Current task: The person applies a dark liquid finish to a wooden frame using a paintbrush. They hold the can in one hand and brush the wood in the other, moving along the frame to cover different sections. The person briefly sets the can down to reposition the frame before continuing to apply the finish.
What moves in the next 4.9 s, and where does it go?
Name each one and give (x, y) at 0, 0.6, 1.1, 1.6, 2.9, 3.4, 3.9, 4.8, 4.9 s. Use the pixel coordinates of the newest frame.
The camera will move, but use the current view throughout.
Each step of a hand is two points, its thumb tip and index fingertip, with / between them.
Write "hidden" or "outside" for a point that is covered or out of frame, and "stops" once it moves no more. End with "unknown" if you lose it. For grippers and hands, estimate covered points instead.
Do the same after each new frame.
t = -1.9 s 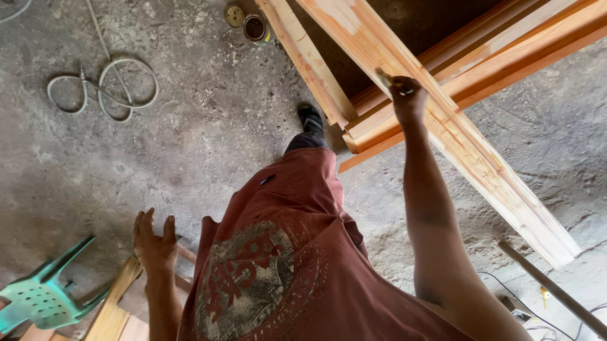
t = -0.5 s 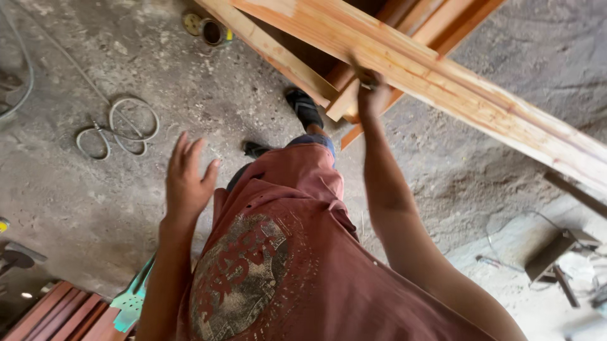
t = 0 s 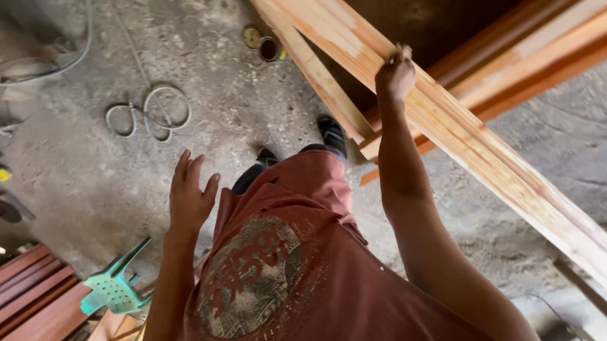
paintbrush with yellow handle: (400, 54) (291, 74) (263, 54) (285, 63) outside outside outside outside outside
left hand: (216, 175)/(201, 156) (203, 148)/(192, 130) (241, 131)/(235, 118) (252, 144)/(249, 132) (119, 12)/outside outside outside outside outside
right hand: (394, 57)/(398, 45) (289, 74)/(294, 70) (265, 57)/(266, 56) (286, 61)/(292, 62) outside outside outside outside outside

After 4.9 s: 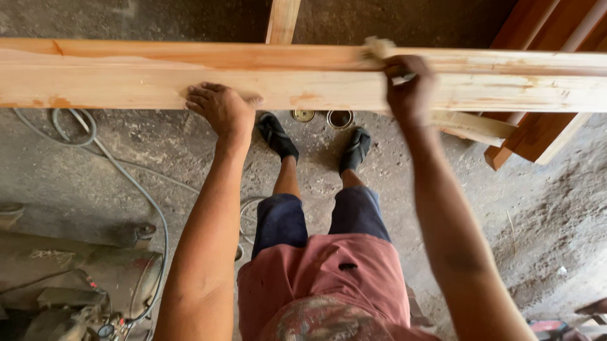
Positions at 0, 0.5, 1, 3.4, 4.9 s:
paintbrush with yellow handle: (389, 63) (345, 61) (497, 65) (395, 158) (125, 72)
left hand: (261, 100)/(200, 84) (260, 99)/(198, 83) (259, 96)/(197, 82) (248, 82)/(191, 66) (122, 212)/(111, 202)
right hand: (391, 68)/(390, 66) (352, 70)/(346, 70) (493, 50)/(490, 55) (413, 165)/(408, 161) (141, 75)/(135, 70)

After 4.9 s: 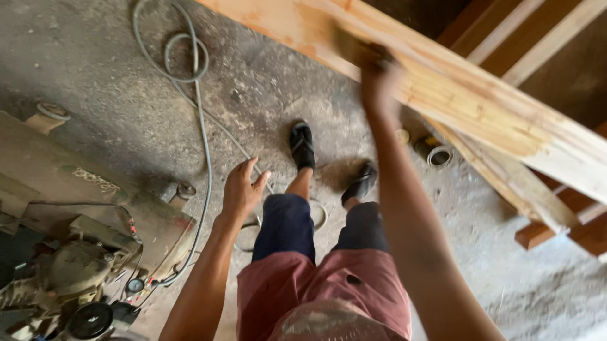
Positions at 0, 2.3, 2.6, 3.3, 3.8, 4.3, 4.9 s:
paintbrush with yellow handle: (362, 51) outside outside (311, 29) (283, 32) (404, 92) (316, 45)
left hand: (268, 173)/(256, 158) (242, 175)/(231, 171) (226, 178)/(215, 173) (206, 180)/(196, 173) (208, 166)/(194, 154) (228, 156)/(216, 140) (135, 125)/(124, 111)
right hand: (379, 61)/(372, 54) outside outside (310, 19)/(317, 20) (292, 39)/(297, 35) (402, 94)/(403, 87) (316, 40)/(316, 41)

